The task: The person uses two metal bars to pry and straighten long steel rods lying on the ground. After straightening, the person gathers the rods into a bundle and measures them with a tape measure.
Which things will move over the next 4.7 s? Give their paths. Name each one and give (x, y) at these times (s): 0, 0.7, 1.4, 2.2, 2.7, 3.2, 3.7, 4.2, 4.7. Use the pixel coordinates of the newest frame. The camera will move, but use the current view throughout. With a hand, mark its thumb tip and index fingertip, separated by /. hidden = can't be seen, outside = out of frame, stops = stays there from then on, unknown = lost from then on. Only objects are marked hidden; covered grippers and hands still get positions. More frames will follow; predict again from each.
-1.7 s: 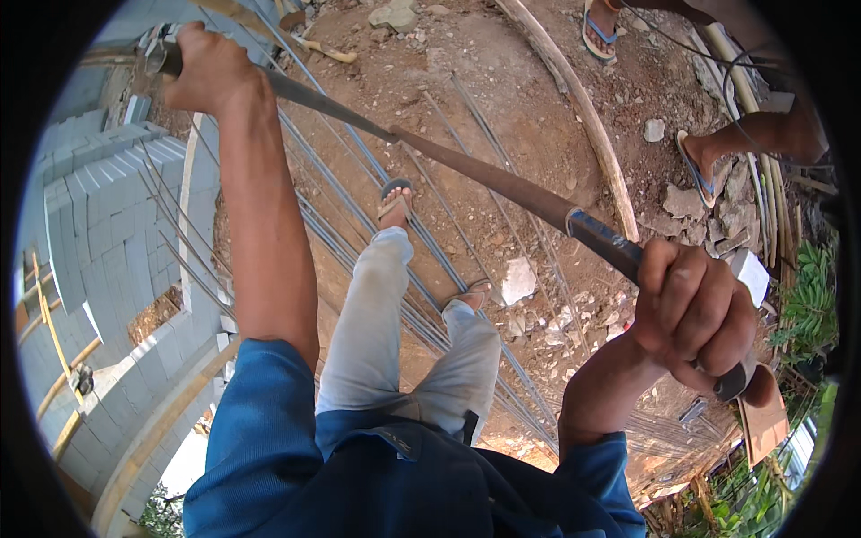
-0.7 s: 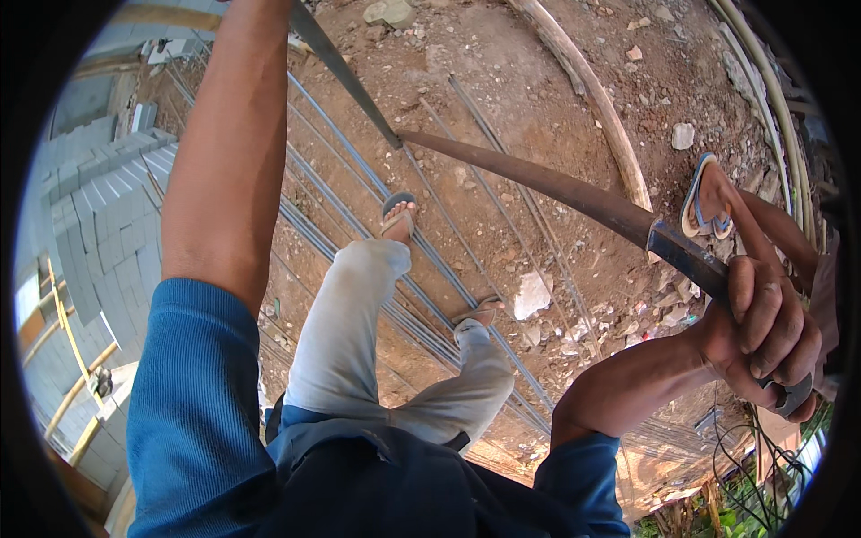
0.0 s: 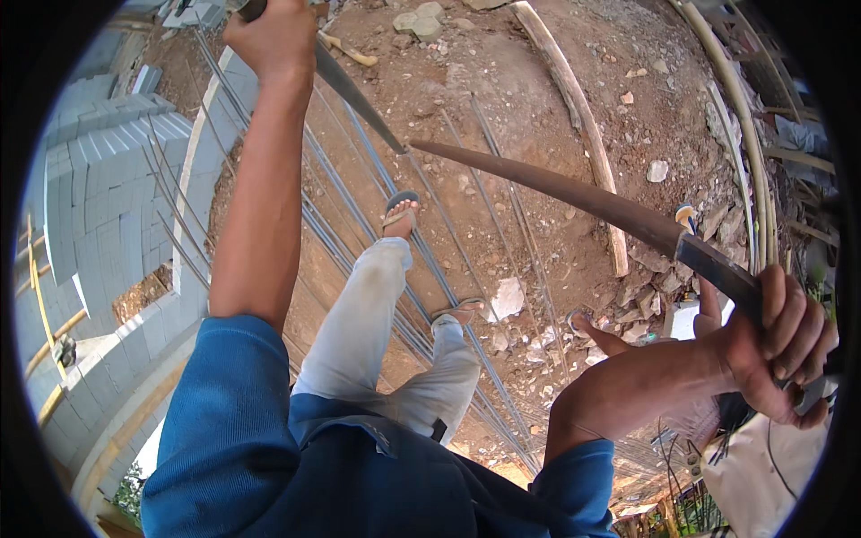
gray-green metal pipe: (330, 70) (228, 117) (223, 86) (345, 100) (298, 77) (280, 60) (296, 50) (304, 133) (316, 156)
rusty metal bending bar: (619, 211) (439, 33) outside (576, 32) outside outside outside outside outside
left hand: outside (223, 124)/(229, 143) (169, 127)/(198, 158) (384, 120)/(364, 139) (318, 37)/(317, 68) (243, 71)/(276, 90) (271, 45)/(308, 88) (294, 133)/(337, 170) (326, 163)/(346, 192)

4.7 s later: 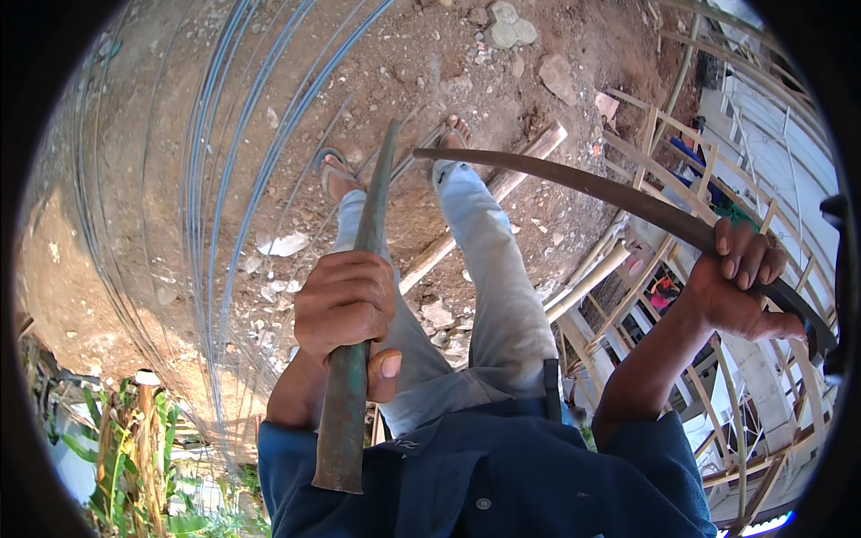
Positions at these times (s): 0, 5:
gray-green metal pipe: (369, 235) (523, 329)
left hand: (410, 357)/(375, 336) (562, 338)/(532, 337)

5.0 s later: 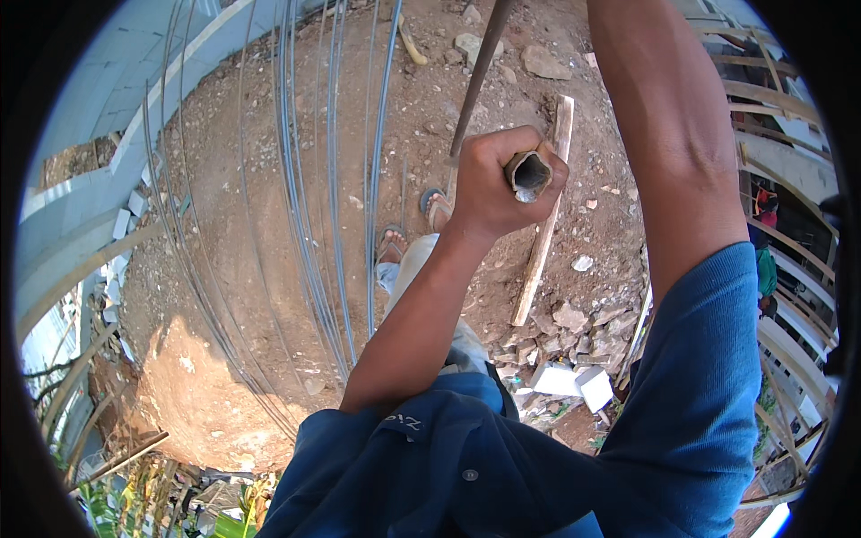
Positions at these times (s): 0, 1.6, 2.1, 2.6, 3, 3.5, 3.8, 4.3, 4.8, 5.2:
gray-green metal pipe: (525, 175) hidden hidden hidden (422, 59) (413, 44) (470, 98) (501, 142) (492, 150) (493, 141)
rusty metal bending bar: hidden (582, 145) (603, 196) (574, 234) (561, 316) (555, 351) (576, 365) (614, 343) (611, 321) (595, 345)

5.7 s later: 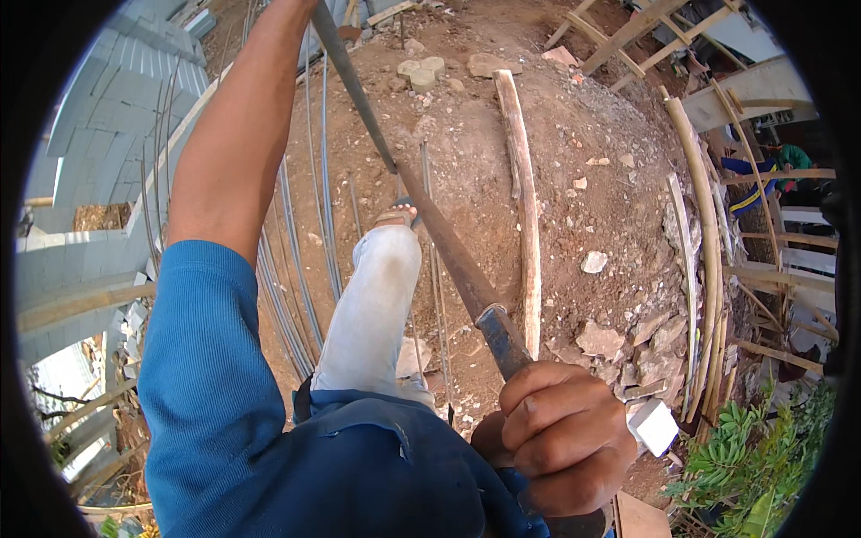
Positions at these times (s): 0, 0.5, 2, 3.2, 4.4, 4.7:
gray-green metal pipe: (340, 61) (370, 64) (247, 84) hidden (163, 536) hidden
rusty metal bending bar: (464, 272) (503, 309) (566, 209) (173, 97) (161, 432) (119, 418)
left hand: outside outside (241, 57)/(245, 76) unknown
right hand: (530, 515)/(533, 486) (553, 507)/(548, 492) unknown

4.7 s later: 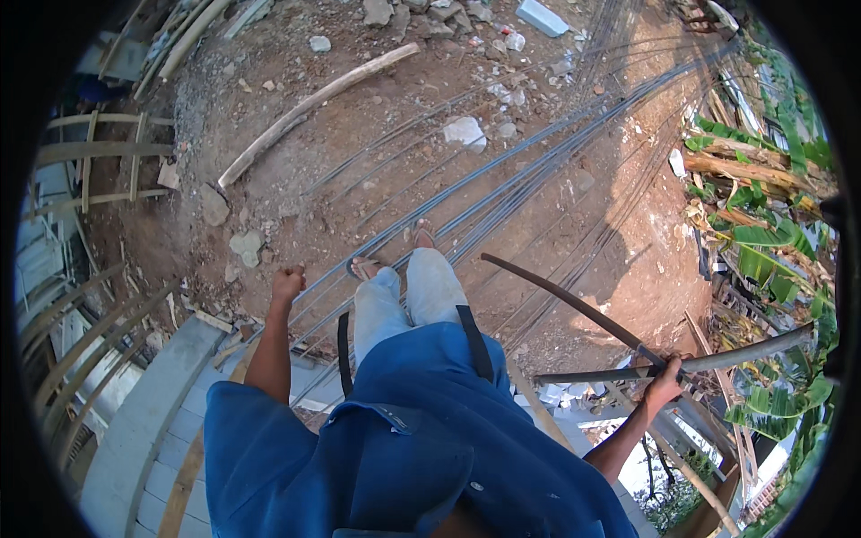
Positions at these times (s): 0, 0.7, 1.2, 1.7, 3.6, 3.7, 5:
gray-green metal pipe: (686, 366) (527, 229) (475, 209) stops
rusty metal bending bar: (592, 313) (485, 266) (449, 236) stops
bundle of hooked steel rods: (424, 121) (424, 121) (424, 121) (352, 148) (341, 153) (342, 152) (338, 163)
left hand: (302, 266)/(302, 278) (276, 236)/(276, 248) (286, 199)/(301, 202) (298, 187)/(313, 191) (295, 190)/(309, 195) (297, 189)/(310, 194) (309, 195)/(315, 194)
right hand: (673, 352)/(677, 351) (506, 235)/(516, 234) (396, 199)/(395, 209) (336, 184)/(321, 187) (319, 189)/(307, 191) (318, 189)/(306, 192) (369, 229)/(356, 237)

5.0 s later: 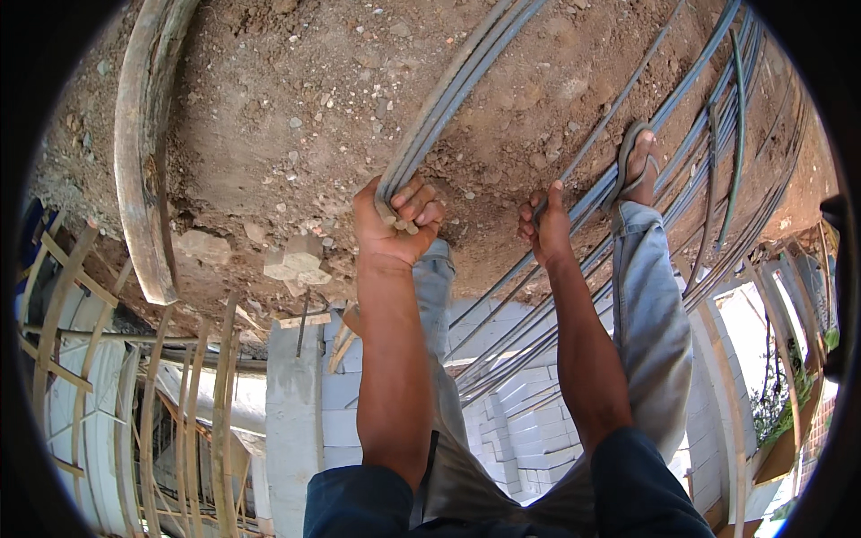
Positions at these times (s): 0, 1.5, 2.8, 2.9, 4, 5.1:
bundle of hooked steel rods: (478, 47) outside outside outside hidden hidden
left hand: (387, 168)/(408, 163) (340, 150)/(384, 148) (338, 177)/(399, 130) (339, 177)/(395, 133) (283, 400)/(297, 397) unknown
right hand: (561, 181)/(535, 203) (430, 174)/(410, 190) (494, 91)/(430, 101) (493, 94)/(430, 101) (417, 148)/(463, 149) (826, 234)/(818, 233)

